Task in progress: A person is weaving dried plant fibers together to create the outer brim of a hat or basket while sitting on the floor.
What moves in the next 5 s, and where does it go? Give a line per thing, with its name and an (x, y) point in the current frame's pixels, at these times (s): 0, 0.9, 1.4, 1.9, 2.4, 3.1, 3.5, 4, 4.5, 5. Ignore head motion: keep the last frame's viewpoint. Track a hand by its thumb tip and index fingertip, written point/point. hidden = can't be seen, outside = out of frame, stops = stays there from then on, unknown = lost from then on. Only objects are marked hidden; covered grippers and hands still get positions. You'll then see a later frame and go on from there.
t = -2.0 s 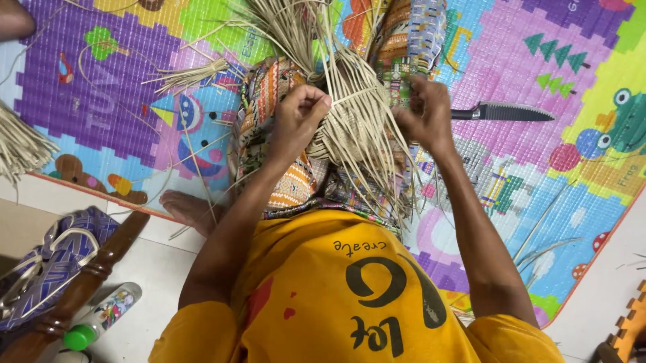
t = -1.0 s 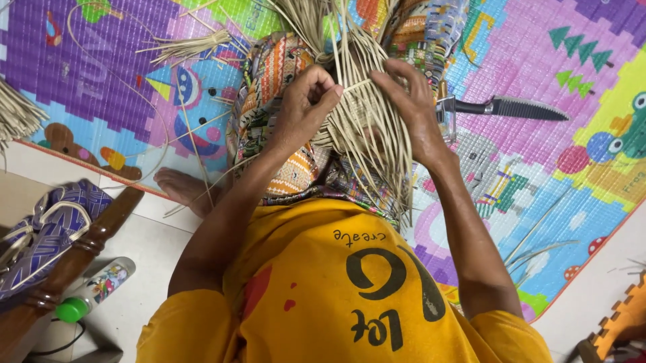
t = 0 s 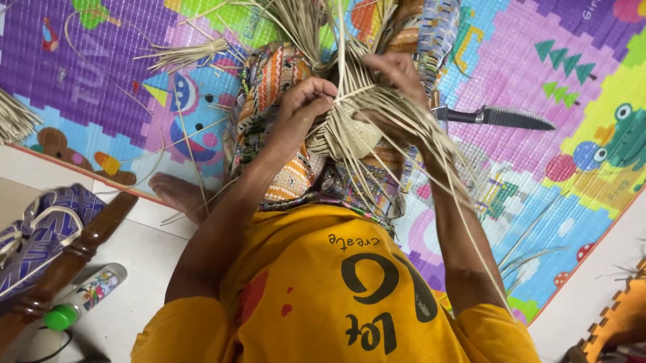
partly woven straw basket with loose fibers: (350, 123) (360, 118) (360, 131) (358, 126) (357, 123) (359, 123) (355, 124) (362, 126) (376, 129) (375, 132)
left hand: (331, 104)/(336, 94) (339, 115)/(334, 73) (339, 112)/(346, 68) (339, 105)/(337, 87) (343, 105)/(340, 92) (340, 101)/(338, 84) (344, 101)/(344, 83) (357, 108)/(366, 47) (360, 103)/(360, 68) (359, 108)/(361, 104)
right hand: (356, 118)/(364, 60) (397, 40)/(402, 7) (352, 110)/(357, 94) (347, 98)/(347, 92) (355, 114)/(355, 104) (360, 96)/(350, 84) (368, 114)/(363, 105) (395, 101)/(390, 73) (384, 113)/(379, 96) (389, 109)/(388, 85)

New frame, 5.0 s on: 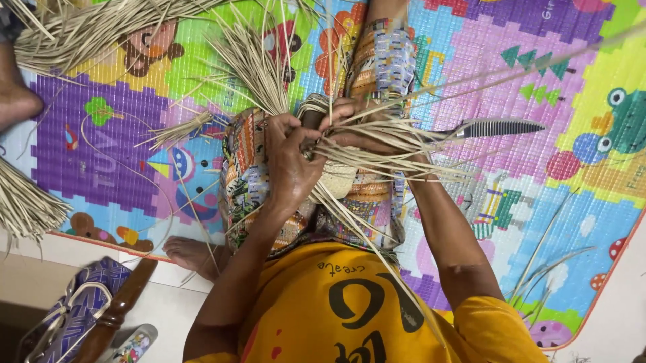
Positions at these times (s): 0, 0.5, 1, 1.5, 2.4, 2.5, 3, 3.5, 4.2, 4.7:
partly woven straw basket with loose fibers: (331, 164) (324, 158) (325, 164) (326, 161) (326, 159) (326, 159) (327, 162) (326, 162) (321, 160) (318, 159)
left hand: (318, 144)/(316, 141) (315, 149)/(316, 130) (324, 135)/(315, 123) (325, 131)/(316, 125) (322, 134)/(312, 118) (318, 140)/(314, 119) (328, 130)/(315, 126) (323, 129)/(318, 126) (331, 131)/(327, 120) (330, 127)/(327, 115)
right hand: (334, 144)/(330, 123) (358, 147)/(333, 149) (332, 135)/(327, 131) (327, 126)/(325, 113) (328, 127)/(321, 115) (328, 122)/(322, 115) (342, 132)/(340, 124) (350, 126)/(343, 111) (272, 100)/(262, 90) (254, 97)/(243, 94)

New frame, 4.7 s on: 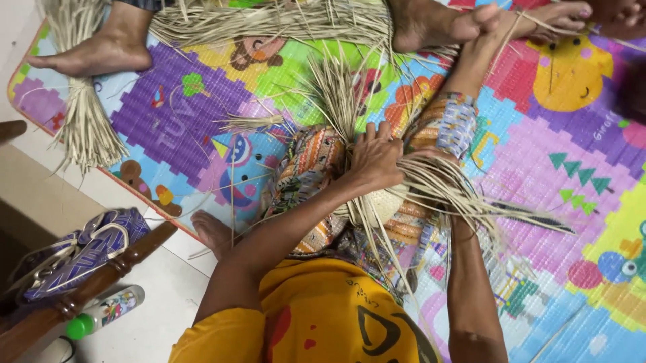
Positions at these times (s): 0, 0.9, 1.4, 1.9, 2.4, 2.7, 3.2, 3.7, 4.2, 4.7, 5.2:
partly woven straw basket with loose fibers: (382, 192) (382, 199) (385, 196) (383, 200) (397, 194) (378, 206) (406, 187) (392, 197) stops
left hand: (393, 170)/(394, 159) (390, 178)/(388, 169) (388, 179)/(400, 165) (387, 186)/(406, 174) (393, 99)/(392, 104) (326, 103)/(320, 103) (419, 166)/(421, 159) (392, 180)/(414, 164) (399, 181)/(404, 178) (400, 175)/(404, 178) (403, 177)/(408, 175)
right hand: (361, 123)/(352, 118) (414, 166)/(411, 158) (432, 178)/(410, 151) (385, 219)/(404, 187) (459, 272)/(439, 290) (463, 304)/(457, 318) (471, 207)/(467, 199) (417, 186)/(418, 178) (412, 183)/(415, 181) (415, 176)/(413, 174) (407, 178)/(411, 177)

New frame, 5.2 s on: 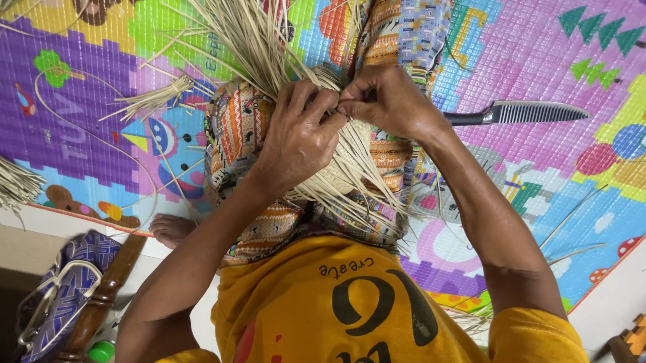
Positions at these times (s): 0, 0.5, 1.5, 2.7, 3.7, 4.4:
partly woven straw basket with loose fibers: (333, 151) (335, 149) (332, 142) (328, 142) (334, 134) (336, 137)
left hand: (334, 119)/(338, 115) (331, 112)/(332, 119) (347, 113)/(338, 108) (322, 77)/(306, 65) (323, 60)/(313, 79) (343, 68)/(331, 81)
right hand: (344, 112)/(349, 110) (361, 106)/(355, 102) (329, 71)/(324, 67) unknown

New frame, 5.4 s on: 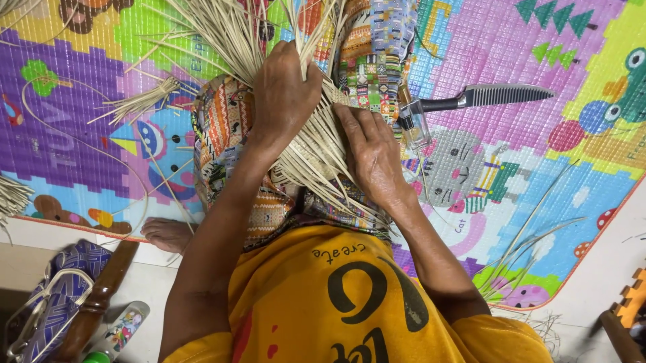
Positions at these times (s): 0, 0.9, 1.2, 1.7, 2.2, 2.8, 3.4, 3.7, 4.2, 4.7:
partly woven straw basket with loose fibers: (313, 136) (325, 135) (326, 136) (319, 133) (319, 130) (316, 134) (314, 135) (313, 135) (301, 151) (317, 148)
left hand: (308, 63)/(308, 64) (355, 132)/(338, 83) (365, 156)/(344, 97) (364, 187)/(361, 143) (372, 165)/(360, 124) (369, 148)/(350, 111) (365, 149)/(354, 116) (365, 153)/(352, 116) (372, 158)/(373, 151) (297, 104)/(291, 111)
right hand: (344, 131)/(339, 103) (372, 205)/(376, 208) (379, 209)/(387, 203) (342, 106)/(338, 97) (332, 90)/(332, 90) (346, 90)/(346, 95) (365, 44)/(357, 49) (408, 41)/(391, 39) (314, 86)/(294, 80) (342, 91)/(338, 98)

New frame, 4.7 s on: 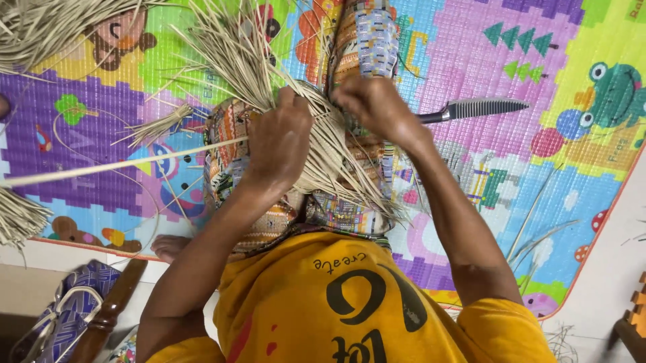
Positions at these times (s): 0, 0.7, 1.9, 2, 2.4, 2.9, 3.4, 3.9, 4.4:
partly woven straw basket with loose fibers: (321, 149) (305, 137) (334, 131) (334, 133) (337, 133) (328, 128) (312, 150) (313, 132) (305, 131)
left hand: (304, 110)/(298, 117) (280, 133)/(281, 130) unknown
right hand: (342, 98)/(339, 104) (327, 115)/(314, 114) (301, 124)/(303, 124) (300, 126)/(298, 126) (303, 129)/(306, 135) (292, 135)/(295, 132) (312, 110)/(305, 85) (373, 150)/(370, 110) (320, 133)/(321, 87)

